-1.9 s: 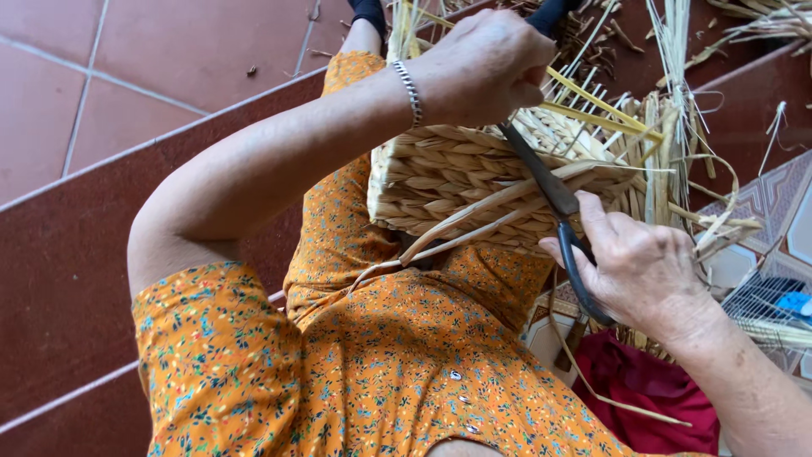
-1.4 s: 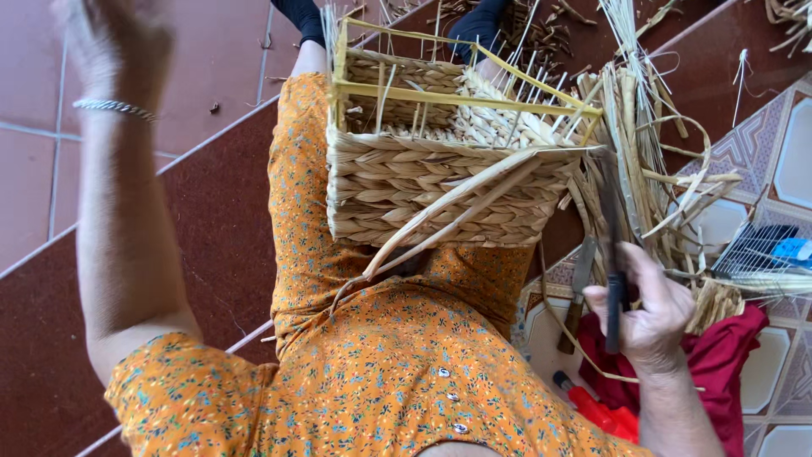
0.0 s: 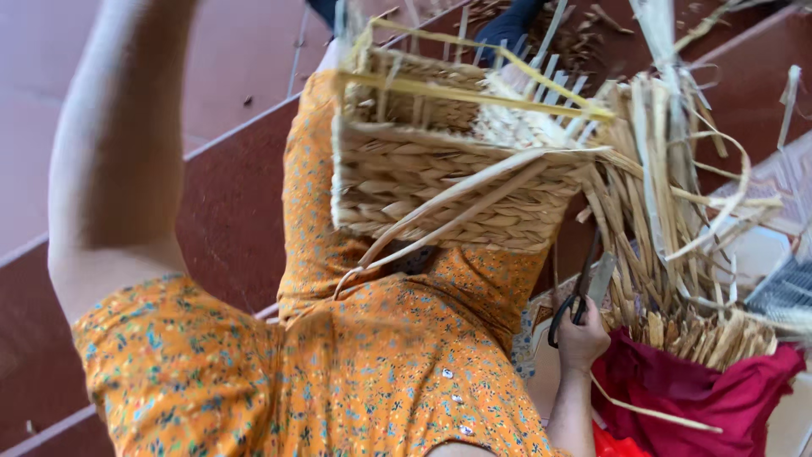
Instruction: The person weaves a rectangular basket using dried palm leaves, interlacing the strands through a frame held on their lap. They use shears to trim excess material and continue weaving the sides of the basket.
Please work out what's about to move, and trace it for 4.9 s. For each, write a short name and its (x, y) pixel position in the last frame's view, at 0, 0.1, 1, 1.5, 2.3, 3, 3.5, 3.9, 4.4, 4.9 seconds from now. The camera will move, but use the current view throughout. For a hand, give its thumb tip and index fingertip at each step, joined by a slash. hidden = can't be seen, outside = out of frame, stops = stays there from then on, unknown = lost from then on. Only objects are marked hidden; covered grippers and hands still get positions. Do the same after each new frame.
rectangular woven basket: (457, 152) (457, 152) (457, 152) (462, 162) (488, 190) (470, 192) (447, 185) (449, 181) (459, 182) (464, 185)
black-handled shears: (581, 289) (589, 289) (599, 293) (567, 300) (627, 335) stops
left hand: (400, 36)/(390, 27) (330, 49)/(320, 38) (235, 71)/(238, 82) (453, 287)/(448, 251) (445, 164)/(476, 142) (501, 165)/(552, 159) (529, 176)/(528, 184) (447, 65)/(442, 41) (470, 154)/(466, 146) (454, 160)/(441, 143)
right hand: (567, 301)/(584, 292) (572, 300)/(593, 294) (586, 288)/(609, 290) (556, 304)/(572, 305) (542, 207)/(557, 200) (521, 229)/(548, 231) (553, 231)/(572, 222) (541, 215)/(555, 193) (587, 237)/(594, 233) (613, 236)/(619, 231)

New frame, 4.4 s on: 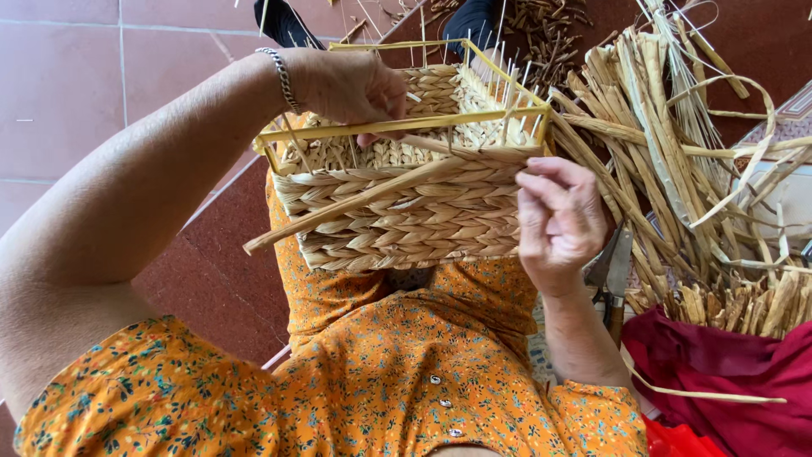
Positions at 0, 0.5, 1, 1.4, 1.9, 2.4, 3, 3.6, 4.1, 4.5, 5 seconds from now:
rectangular woven basket: (406, 168) (404, 167) (414, 162) (408, 159) (417, 163) (413, 163) (402, 170) (402, 168) (418, 153) (415, 151) (404, 152)
left hand: (394, 138)/(391, 131) (376, 147)/(363, 135) (428, 169)/(402, 184) (478, 339)/(443, 294) (433, 121)/(431, 99) (421, 152)/(398, 126) (466, 136)/(490, 95) (451, 108)/(468, 79) (457, 116)/(457, 110) (454, 108)/(454, 95) (470, 166)/(478, 145)
right hand: (517, 185)/(517, 179) (545, 178)/(547, 171) (531, 195)/(525, 187) (487, 181)/(483, 179) (504, 164)/(522, 178) (501, 167)/(520, 179) (499, 185)/(510, 195) (477, 152)/(469, 127) (477, 135)/(478, 140) (499, 139)/(490, 131) (510, 179)/(515, 167)

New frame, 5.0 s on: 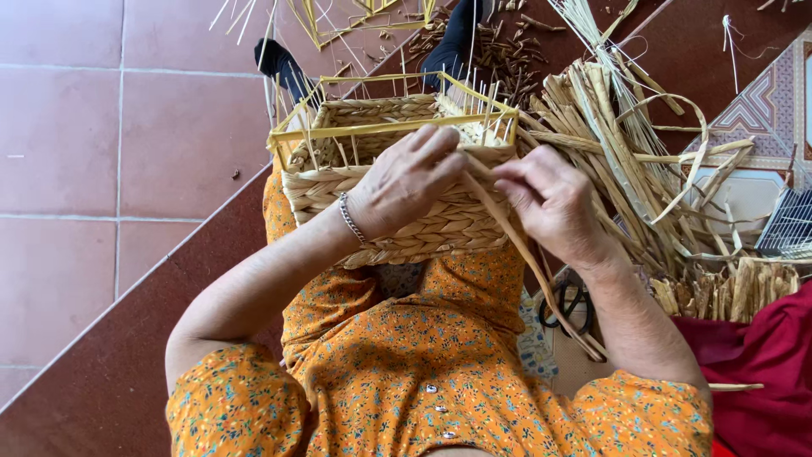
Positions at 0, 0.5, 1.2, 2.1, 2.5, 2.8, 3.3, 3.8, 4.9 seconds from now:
rectangular woven basket: (396, 171) (392, 174) (400, 172) (412, 167) (449, 156) (447, 149) (433, 165) (405, 162) (392, 164)
slender dried leaf strand: hidden hidden hidden hidden hidden (627, 104) (601, 135) (556, 156) (560, 177)
left hand: (454, 176)/(459, 155) (456, 125)/(449, 107) (457, 145)/(452, 135) (453, 159)/(446, 153) (462, 161)/(459, 140) (459, 157)/(457, 138) (463, 156)/(462, 137) (450, 169)/(453, 159) (463, 147)/(468, 126)
right hand: (493, 186)/(496, 175) (463, 159)/(470, 136) (497, 138)/(516, 143) (522, 189)/(513, 196) (614, 115)/(612, 119) (610, 116)/(616, 116) (617, 120)/(618, 114) (560, 156)/(564, 156) (500, 223)/(508, 202)

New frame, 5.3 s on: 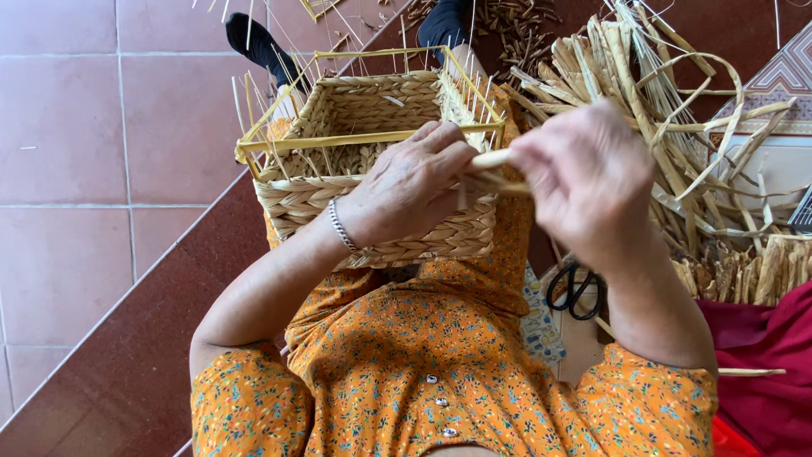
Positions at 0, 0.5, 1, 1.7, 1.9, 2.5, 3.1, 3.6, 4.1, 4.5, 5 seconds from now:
rectangular woven basket: (378, 165) (388, 162) (431, 149) (422, 144) (410, 155) (408, 155) (422, 141) (404, 150) (395, 157) (396, 159) (389, 161)
slender dried leaf strand: (507, 185) (524, 198) (576, 222) (580, 222) (580, 224) (574, 216) (575, 199) (563, 206) (545, 209) (532, 211) (516, 196)
thick dried leaf strand: hidden hidden hidden (632, 56) (640, 79) (746, 123) (712, 83) stops
long tapered dried leaf strand: hidden hidden hidden hidden hidden hidden (571, 106) (680, 115) (625, 161) (625, 161) (611, 163)
left hand: (473, 197)/(481, 155) (454, 180)/(463, 168) (477, 152)/(493, 134) (468, 163)/(480, 148) (470, 159)/(478, 148) (476, 147)/(480, 113) (478, 155)/(485, 138) (469, 160)/(469, 147) (463, 191)/(469, 170) (476, 154)/(478, 148) (472, 134)/(475, 94)
right hand: (502, 150)/(523, 136) (494, 145)/(532, 138) (570, 185)/(564, 189) (639, 69)/(640, 62) (649, 66)/(633, 66) (669, 44)/(667, 38) (532, 80)/(532, 83) (653, 84)/(636, 80) (487, 161)/(517, 155) (502, 165)/(523, 155) (534, 233)/(539, 197)

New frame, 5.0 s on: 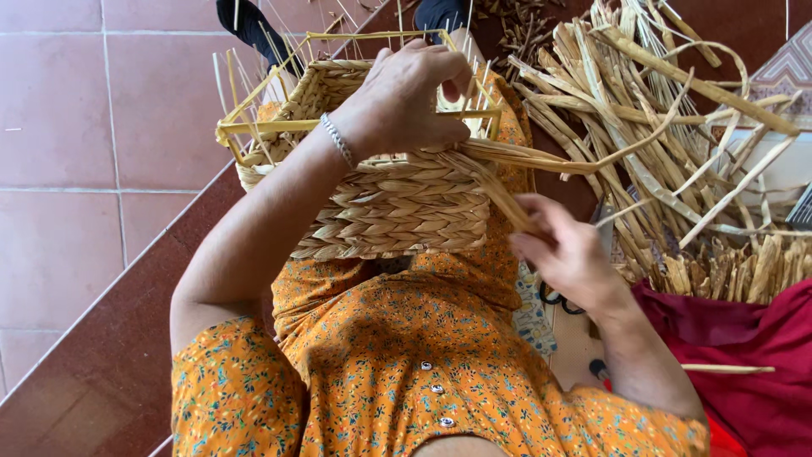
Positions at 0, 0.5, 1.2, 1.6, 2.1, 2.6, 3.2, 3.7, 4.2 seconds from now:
slender dried leaf strand: (501, 197) (563, 159) hidden hidden hidden hidden hidden hidden hidden
long tapered dried leaf strand: (596, 165) (602, 151) (567, 64) (516, 42) (469, 52) (471, 57) (438, 72) (379, 114) (566, 108)
left hand: (456, 132)/(460, 91) (481, 163)/(491, 134) (483, 151)/(485, 125) (465, 169)/(467, 134) (453, 199)/(470, 168) (286, 170)/(247, 144) (283, 158)/(230, 130) (286, 148)/(232, 123) (279, 131)/(229, 108)
right hand: (518, 235)/(525, 198) (657, 149)/(645, 125) (507, 149)/(507, 137) (499, 141)/(517, 133) (514, 123)/(532, 135) (505, 139)/(501, 134) (526, 130)/(517, 129) (568, 136)/(552, 145) (643, 131)/(629, 125)

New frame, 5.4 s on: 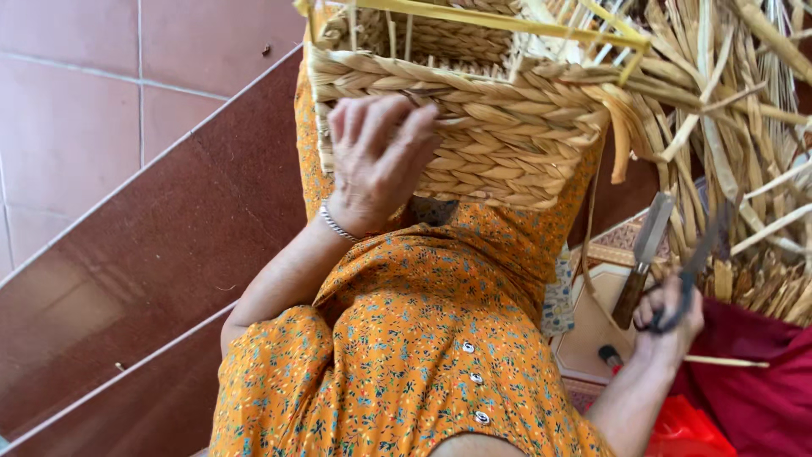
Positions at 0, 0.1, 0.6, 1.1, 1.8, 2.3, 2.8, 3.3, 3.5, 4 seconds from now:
rectangular woven basket: (457, 95) (455, 91) (448, 96) (438, 100) (442, 101) (448, 98) (466, 95) stops
black-handled shears: (689, 273) (727, 288) (569, 238) (556, 229) (548, 212) (558, 204) (565, 191) (539, 193) (538, 195) (519, 211)
left hand: (437, 135)/(431, 109) (439, 133)/(436, 122) (432, 148)/(429, 141) (426, 134)/(418, 122) (427, 136)/(422, 121) (419, 143)/(414, 125) (414, 119)/(331, 59) stops
right hand: (673, 278)/(675, 272) (719, 302)/(717, 279) (581, 284)/(596, 240) (578, 272)/(571, 223) (574, 257)/(563, 207) (590, 263)/(577, 194) (601, 254)/(598, 185) (568, 259)/(580, 187) (564, 252)/(568, 182) (528, 262)/(538, 193)

